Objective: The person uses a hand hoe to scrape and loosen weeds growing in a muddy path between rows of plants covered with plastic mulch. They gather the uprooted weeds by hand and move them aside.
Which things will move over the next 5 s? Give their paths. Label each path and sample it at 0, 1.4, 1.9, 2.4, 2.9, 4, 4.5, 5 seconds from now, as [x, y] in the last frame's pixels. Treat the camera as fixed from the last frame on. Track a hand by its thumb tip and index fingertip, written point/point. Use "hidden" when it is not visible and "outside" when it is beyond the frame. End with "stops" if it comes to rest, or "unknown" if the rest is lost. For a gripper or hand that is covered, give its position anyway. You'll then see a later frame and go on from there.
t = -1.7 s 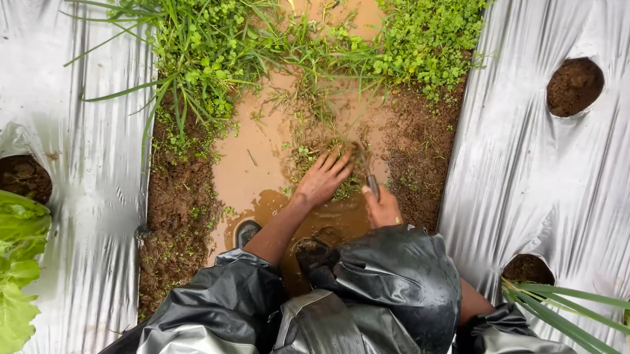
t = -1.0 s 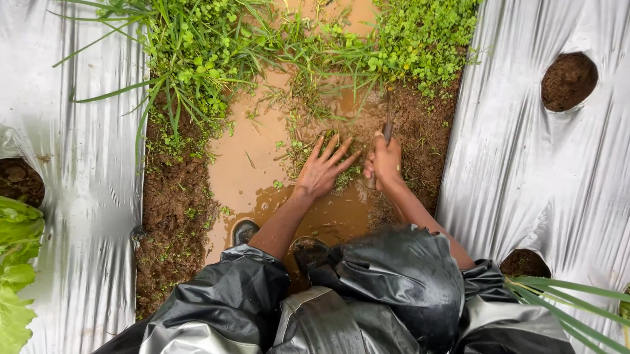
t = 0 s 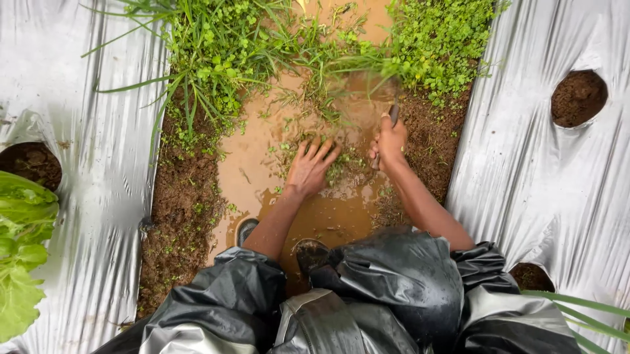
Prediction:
hand hoe with wooden handle: [395, 106] [367, 129] [359, 147] [371, 136] [351, 100] [333, 97] [336, 110] [351, 119]
left hand: [325, 177]/[338, 148] [336, 171]/[343, 148] [336, 172]/[343, 148] [329, 180]/[336, 160] [318, 176]/[323, 157] [314, 174]/[330, 151] stops
right hand: [385, 120]/[380, 127] [359, 140]/[357, 147] [352, 160]/[351, 169] [369, 148]/[361, 159] [347, 106]/[341, 120] [331, 108]/[329, 124] [337, 124]/[333, 139] [349, 130]/[341, 137]

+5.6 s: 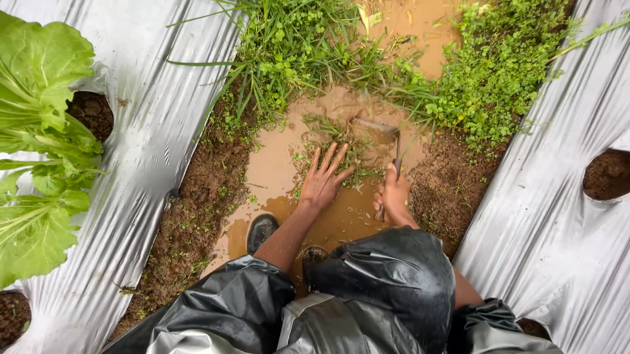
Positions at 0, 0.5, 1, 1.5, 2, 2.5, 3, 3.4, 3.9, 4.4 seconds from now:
hand hoe with wooden handle: [398, 153] [399, 149] [456, 177] [452, 176] [454, 176] [452, 177] [451, 177] [429, 162] [338, 112] [372, 173]
clump of muddy grassy weeds: [335, 149] [339, 154] [353, 150] [347, 107] [366, 114] [359, 122] [348, 162] [348, 170] [331, 164] [351, 186]
left hand: [342, 185]/[354, 165] [357, 195]/[352, 171] [368, 148]/[346, 139] [340, 131]/[336, 137] [341, 126]/[338, 125] [350, 141]/[348, 137] [336, 90]/[328, 102] [345, 196]/[350, 170] [341, 199]/[341, 172] [341, 208]/[355, 186]
right hand: [391, 163]/[383, 174] [395, 163]/[386, 172] [442, 185]/[434, 194] [437, 187]/[428, 198] [437, 188]/[429, 199] [435, 189]/[426, 198] [436, 187]/[428, 196] [416, 169]/[407, 176] [339, 128]/[339, 139] [373, 190]/[368, 202]

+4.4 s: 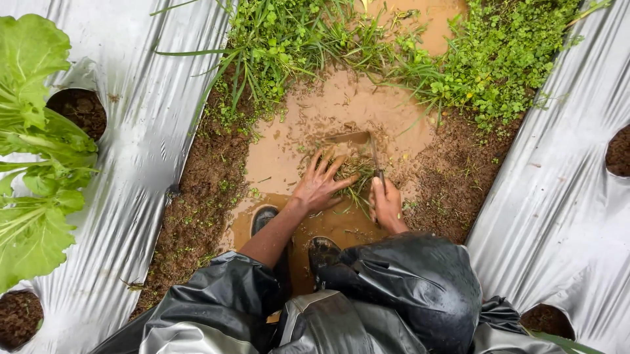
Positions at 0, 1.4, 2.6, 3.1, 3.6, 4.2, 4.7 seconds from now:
hand hoe with wooden handle: [375, 160] [390, 114] [444, 173] [454, 178] [452, 173] [451, 166] [451, 166]
clump of muddy grassy weeds: [349, 174] [351, 172] [358, 173] [333, 103] [323, 137] [333, 100] [322, 118]
left hand: [344, 198]/[358, 175] [334, 182]/[366, 163] [343, 178]/[374, 171] [326, 119]/[319, 96] [326, 164]/[320, 123] [335, 122]/[321, 91] [332, 142]/[320, 99]
right hand: [376, 178]/[371, 190] [391, 129]/[382, 142] [432, 190]/[416, 199] [442, 189]/[427, 197] [438, 188]/[425, 195] [440, 187]/[475, 182] [324, 108]/[322, 95]

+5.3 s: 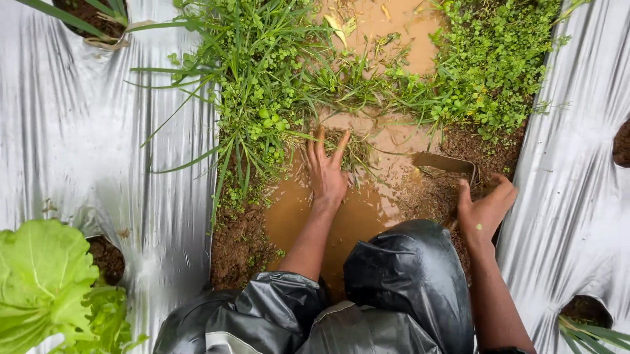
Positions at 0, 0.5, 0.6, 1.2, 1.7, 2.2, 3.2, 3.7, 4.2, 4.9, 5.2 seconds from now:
hand hoe with wooden handle: [467, 177] [470, 165] [435, 171] [387, 190] stops
clump of muddy grassy weeds: [340, 149] [342, 146] [342, 146] [342, 146] [342, 146] [342, 146] [342, 146] [342, 146] [342, 146] [339, 159] [330, 180]
handful of small leafy green weeds: hidden hidden hidden [514, 114] [502, 107] [428, 163] [489, 100] [434, 131] [495, 89] [364, 158] [341, 154]
left hand: [341, 170]/[343, 132] [357, 153]/[343, 121] [359, 143]/[342, 121] [359, 147]/[351, 133] [363, 154]/[344, 120] [355, 163]/[350, 125] [354, 163]/[352, 128] [353, 164]/[351, 128] [352, 163]/[350, 129] [349, 172]/[331, 136] [316, 186]/[286, 160]
right hand: [459, 183]/[484, 175] [468, 176]/[466, 184] [445, 184]/[445, 195] [487, 125]/[510, 113] [490, 111]/[499, 115] [437, 165]/[440, 168] [493, 112]/[499, 81] [440, 152]/[433, 148] [491, 103]/[494, 111] [386, 163]/[369, 149] [361, 163]/[342, 150]

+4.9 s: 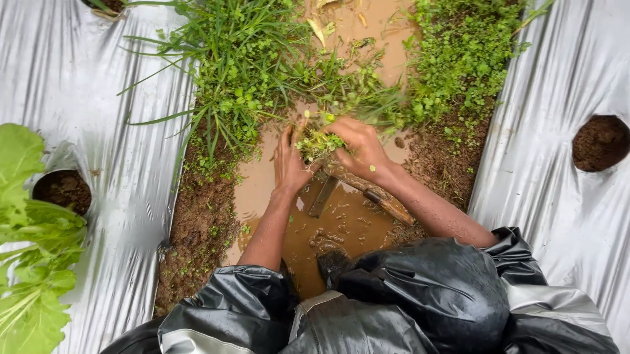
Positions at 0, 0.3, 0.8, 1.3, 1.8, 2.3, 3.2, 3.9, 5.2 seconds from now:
hand hoe with wooden handle: [361, 188] [361, 188] [356, 186] [455, 102] [418, 73] [387, 66] [373, 64] outside [404, 63]
clump of muddy grassy weeds: [310, 149] [295, 163] [314, 144] stops
handful of small leafy green weeds: [321, 141] [301, 136] [322, 131] [325, 139] stops
wilted yellow leaves: [321, 29] [321, 29] [321, 29] [321, 29] [321, 29] [321, 29] [321, 29] [324, 33] [353, 89]
left hand: [319, 163]/[301, 125] [280, 166]/[253, 138] [328, 152]/[318, 122] [331, 157]/[318, 131] [327, 164]/[318, 134] [324, 166]/[318, 135] [320, 167]/[317, 134] [312, 172]/[322, 134] [334, 154]/[309, 121]
right hand: [337, 143]/[324, 130] [316, 144]/[298, 129] [358, 179]/[359, 170] [437, 116]/[441, 113] [412, 69]/[405, 79] [377, 76]/[373, 86] [367, 75]/[365, 87] [357, 0]/[353, 16] [388, 84]/[383, 96]

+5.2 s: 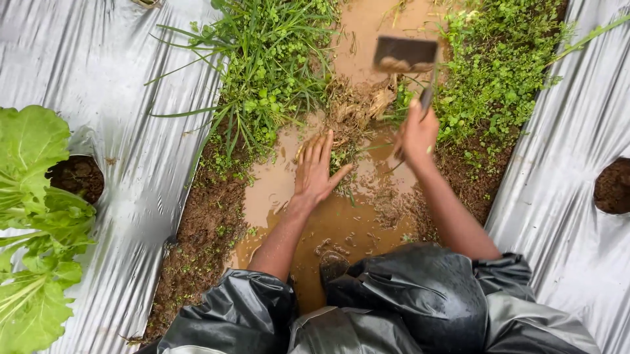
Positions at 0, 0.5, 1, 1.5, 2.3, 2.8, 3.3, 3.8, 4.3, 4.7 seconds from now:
hand hoe with wooden handle: [430, 84] [416, 99] [379, 151] [459, 100] [435, 107] [423, 113] [420, 110] [416, 136] [404, 163] [396, 176]
wilted yellow leaves: [376, 101] [376, 101] [352, 138] [367, 145] [367, 145] [367, 145] [367, 145] [367, 145] [356, 156] [358, 160]
left hand: [351, 167]/[329, 131] [353, 180]/[337, 144] [353, 184]/[347, 139] [349, 191]/[349, 141] [343, 189]/[348, 141] [342, 189]/[347, 141] [343, 189]/[348, 142] [340, 189]/[347, 141] [340, 187]/[346, 141] [350, 194]/[354, 146]
right hand: [414, 103]/[407, 115] [398, 115]/[392, 123] [376, 174]/[376, 178] [453, 107]/[448, 118] [426, 118]/[422, 127] [415, 123]/[409, 135] [412, 127]/[405, 137] [407, 148]/[399, 158] [392, 179]/[387, 186] [378, 188]/[380, 192]

